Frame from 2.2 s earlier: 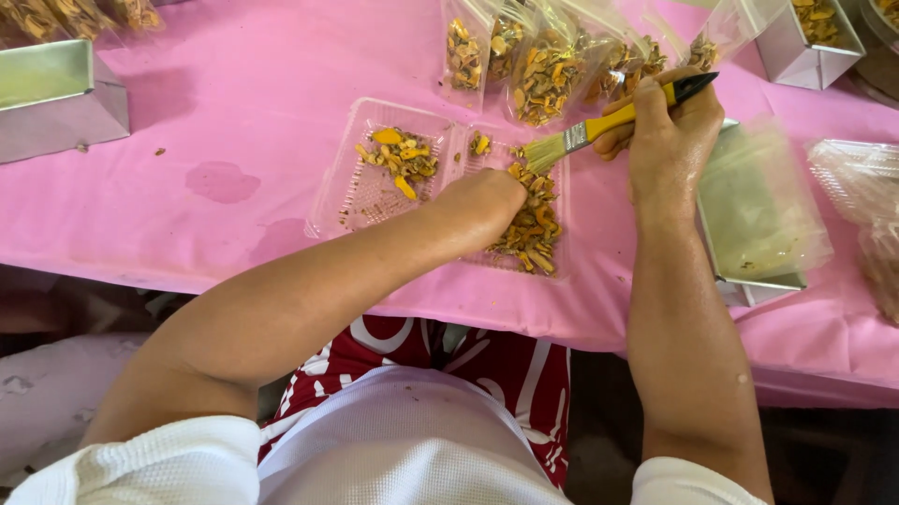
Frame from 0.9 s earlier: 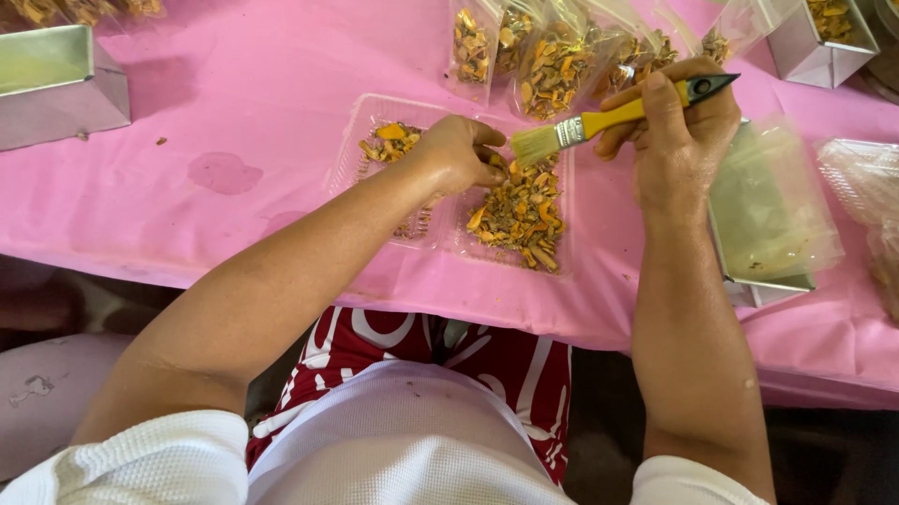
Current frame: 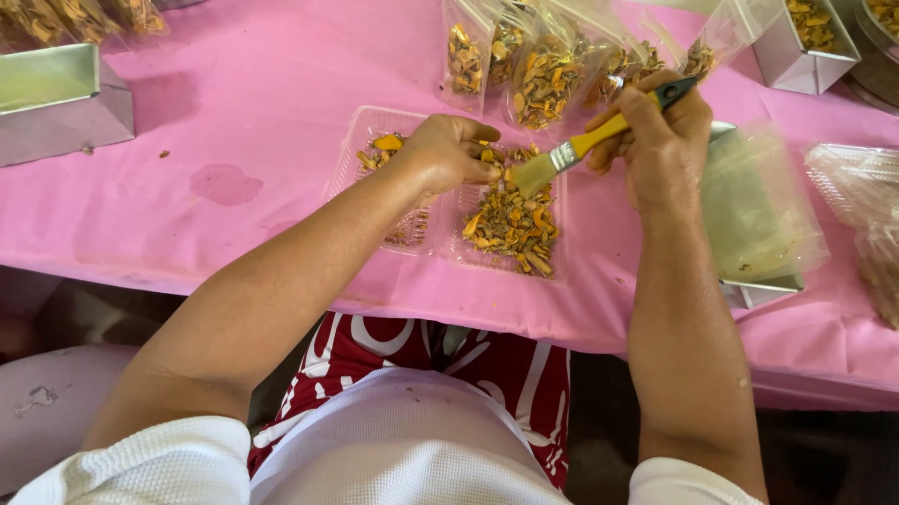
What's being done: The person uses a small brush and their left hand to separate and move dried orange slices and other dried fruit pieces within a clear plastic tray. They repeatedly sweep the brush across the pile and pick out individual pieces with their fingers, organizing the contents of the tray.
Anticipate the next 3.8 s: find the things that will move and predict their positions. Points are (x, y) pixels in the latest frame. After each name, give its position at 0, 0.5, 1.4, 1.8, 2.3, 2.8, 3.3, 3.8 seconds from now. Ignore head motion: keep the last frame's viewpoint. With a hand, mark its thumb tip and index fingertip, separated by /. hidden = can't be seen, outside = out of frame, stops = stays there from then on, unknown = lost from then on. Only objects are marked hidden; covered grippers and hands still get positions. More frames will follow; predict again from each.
yellow-handled paintbrush: (600, 135) (595, 131) (620, 121) (620, 121) (619, 123) (624, 121) (633, 117) (630, 116)
small dried orange piece: (489, 156) (491, 149) (411, 145) hidden hidden hidden hidden hidden
left hand: (497, 179)/(499, 142) (500, 169)/(501, 142) (399, 153)/(420, 139) (469, 146)/(472, 174) (486, 159)/(496, 161) (488, 162)/(499, 159) (519, 189)/(519, 202) (482, 219)/(498, 224)
right hand: (622, 94)/(623, 104) (624, 91)/(635, 100) (654, 86)/(661, 92) (657, 86)/(662, 93) (657, 85)/(662, 94) (662, 85)/(663, 94) (672, 75)/(672, 94) (670, 81)/(670, 93)

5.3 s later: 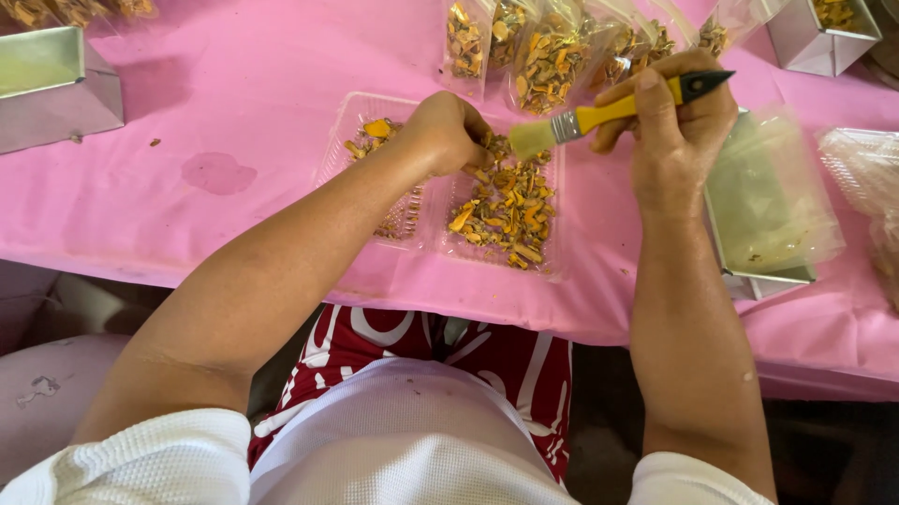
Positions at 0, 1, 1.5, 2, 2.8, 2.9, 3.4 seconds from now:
yellow-handled paintbrush: (612, 112) (612, 88) (610, 116) (613, 106) (604, 101) (589, 101) (553, 146)
thin dried orange piece: (486, 151) (486, 151) (500, 167) (504, 166) (448, 126) (443, 159) hidden
left hand: (493, 166)/(492, 147) (494, 170)/(493, 157) (501, 155)/(498, 151) (507, 157)/(500, 151) (456, 150)/(458, 129) (438, 152)/(449, 122) (397, 119)/(411, 112)
right hand: (642, 71)/(644, 79) (650, 63)/(655, 61) (632, 69)/(642, 78) (644, 62)/(647, 67) (620, 68)/(631, 72) (603, 82)/(613, 81) (556, 183)/(534, 158)

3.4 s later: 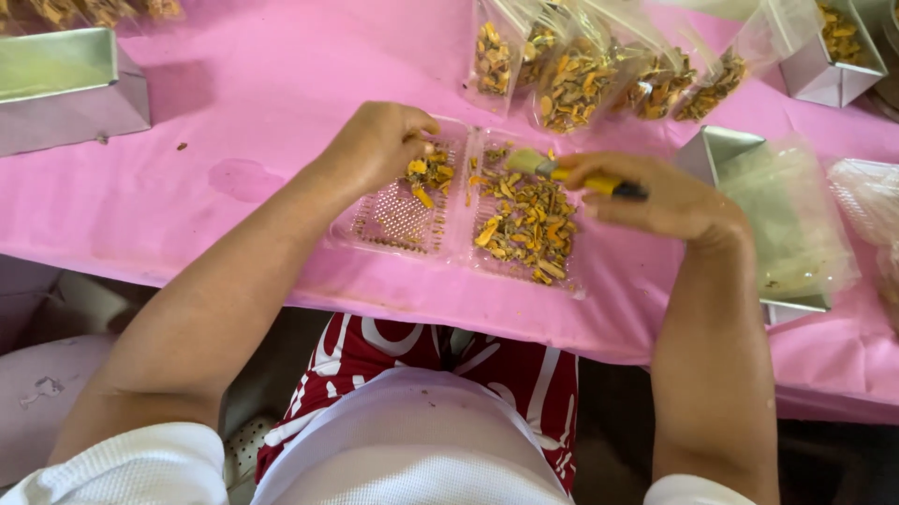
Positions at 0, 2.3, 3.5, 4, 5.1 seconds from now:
yellow-handled paintbrush: (576, 175) (554, 216) (550, 216) (546, 218) (542, 205)
left hand: (425, 145)/(438, 138) (466, 196)/(470, 202) (459, 151)/(451, 171) (459, 197)/(462, 206) (379, 152)/(394, 162)
right hand: (584, 213)/(559, 187) (483, 330)/(460, 328) (571, 264)/(578, 238) (566, 260)/(568, 239) (579, 232)/(570, 221)

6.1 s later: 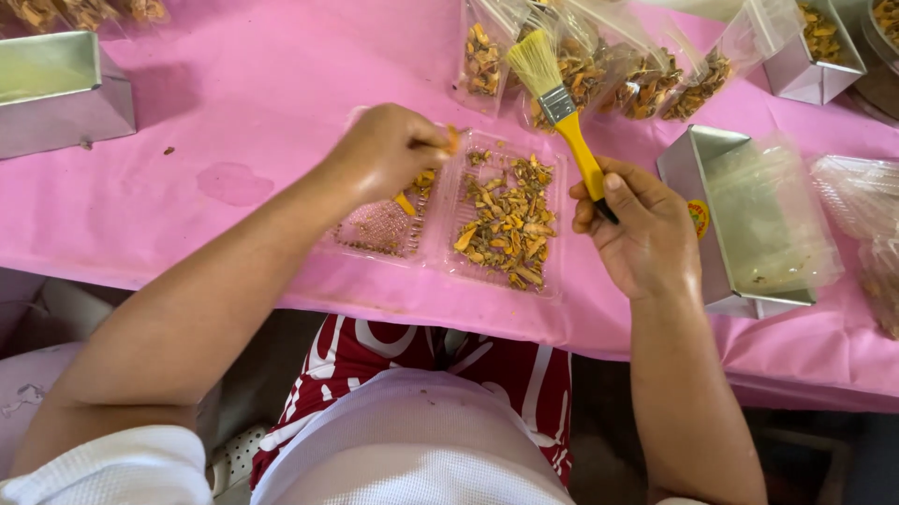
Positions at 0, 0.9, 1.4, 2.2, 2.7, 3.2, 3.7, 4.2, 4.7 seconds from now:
yellow-handled paintbrush: (569, 129) (575, 112) (598, 122) (632, 144) (640, 154) (635, 167) (628, 168) (641, 158) (628, 177)
round dried orange slice: (451, 140) (427, 169) hidden hidden hidden hidden hidden hidden hidden
left hand: (441, 164)/(449, 156) (546, 299)/(541, 280) (520, 235)/(523, 218) (530, 166)/(517, 153) (533, 174)/(527, 168) (524, 180)/(519, 162) (523, 163)/(508, 152) (536, 144)/(526, 141) (535, 138)/(524, 129)
right hand: (605, 182)/(591, 163) (643, 130)/(608, 125) (629, 147)/(636, 115) (704, 130)/(680, 131) (628, 137)/(612, 144) (619, 151)/(603, 146) (614, 151)/(597, 152) (642, 141)/(623, 139) (614, 160)/(601, 159)

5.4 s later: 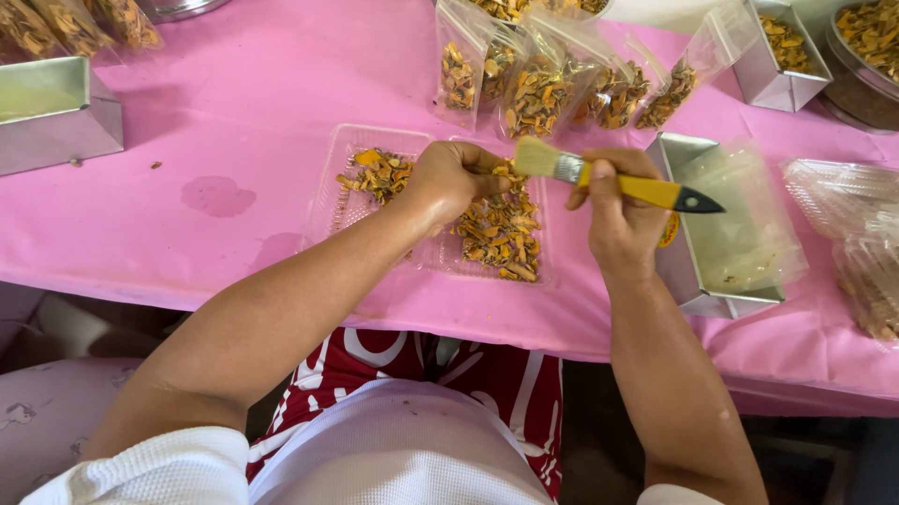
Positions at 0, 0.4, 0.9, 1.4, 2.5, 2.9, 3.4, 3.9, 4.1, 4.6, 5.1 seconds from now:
yellow-handled paintbrush: (614, 181) (593, 177) (589, 178) (589, 176) (590, 174) (590, 173) (610, 167) (610, 169) (586, 180) stops
bright dried orange slice: (501, 171) (490, 171) (484, 173) (482, 175) (369, 135) hidden hidden hidden hidden hidden hidden
long dried orange strip: hidden hidden hidden hidden hidden hidden hidden hidden (482, 175) (484, 184) (488, 153)
left hand: (513, 185)/(505, 170) (499, 185)/(496, 167) (494, 186)/(494, 170) (487, 191)/(488, 174) (368, 151)/(385, 140) (385, 152)/(392, 161) (500, 219)/(497, 220) (484, 201)/(485, 199) (490, 200)/(494, 190) (482, 194)/(486, 183) (487, 169)/(487, 163)
right hand: (593, 164)/(580, 158) (580, 163)/(568, 160) (583, 160)/(566, 158) (575, 161)/(561, 155) (572, 160)/(566, 163) (572, 160)/(567, 162) (593, 151)/(588, 151) (594, 155)/(586, 154) (565, 166)/(560, 164) stops

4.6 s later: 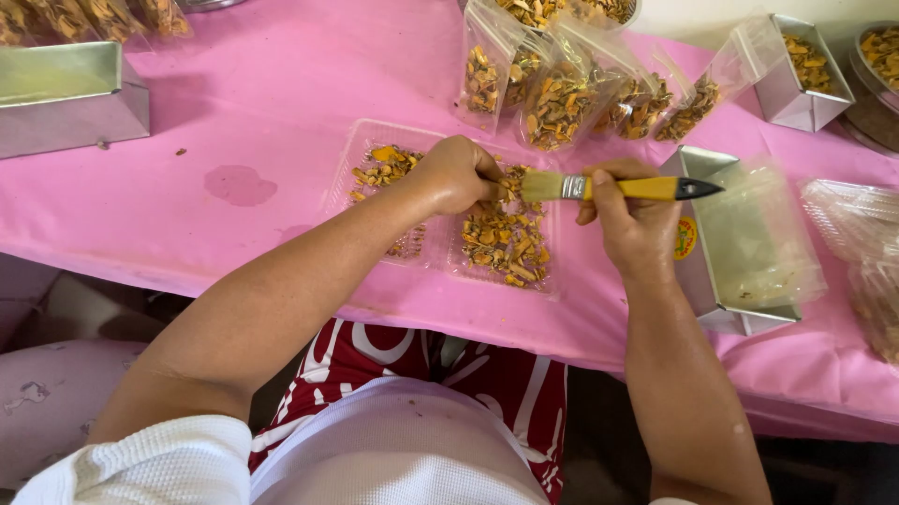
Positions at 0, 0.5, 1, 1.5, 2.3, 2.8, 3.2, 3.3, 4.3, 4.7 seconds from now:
yellow-handled paintbrush: (617, 188) (612, 188) (626, 177) (639, 178) (631, 176) (624, 177) (630, 175) (629, 175) (606, 173) (603, 174)
long dried orange strip: (504, 184) (511, 153) (520, 159) (518, 164) (447, 157) hidden hidden hidden hidden hidden
left hand: (502, 193)/(507, 183) (509, 169)/(509, 163) (518, 177)/(517, 171) (514, 183)/(512, 177) (440, 174)/(445, 169) (339, 143)/(387, 99) (517, 171)/(517, 172) (529, 163)/(526, 169) (524, 187)/(533, 184) (524, 197)/(539, 187)
right hand: (593, 175)/(585, 173) (589, 172)/(584, 169) (614, 161)/(606, 163) (621, 163)/(613, 167) (612, 161)/(604, 166) (606, 159)/(599, 166) (615, 160)/(608, 162) (613, 160)/(607, 162) (590, 168)/(588, 171) (587, 169)/(584, 170)

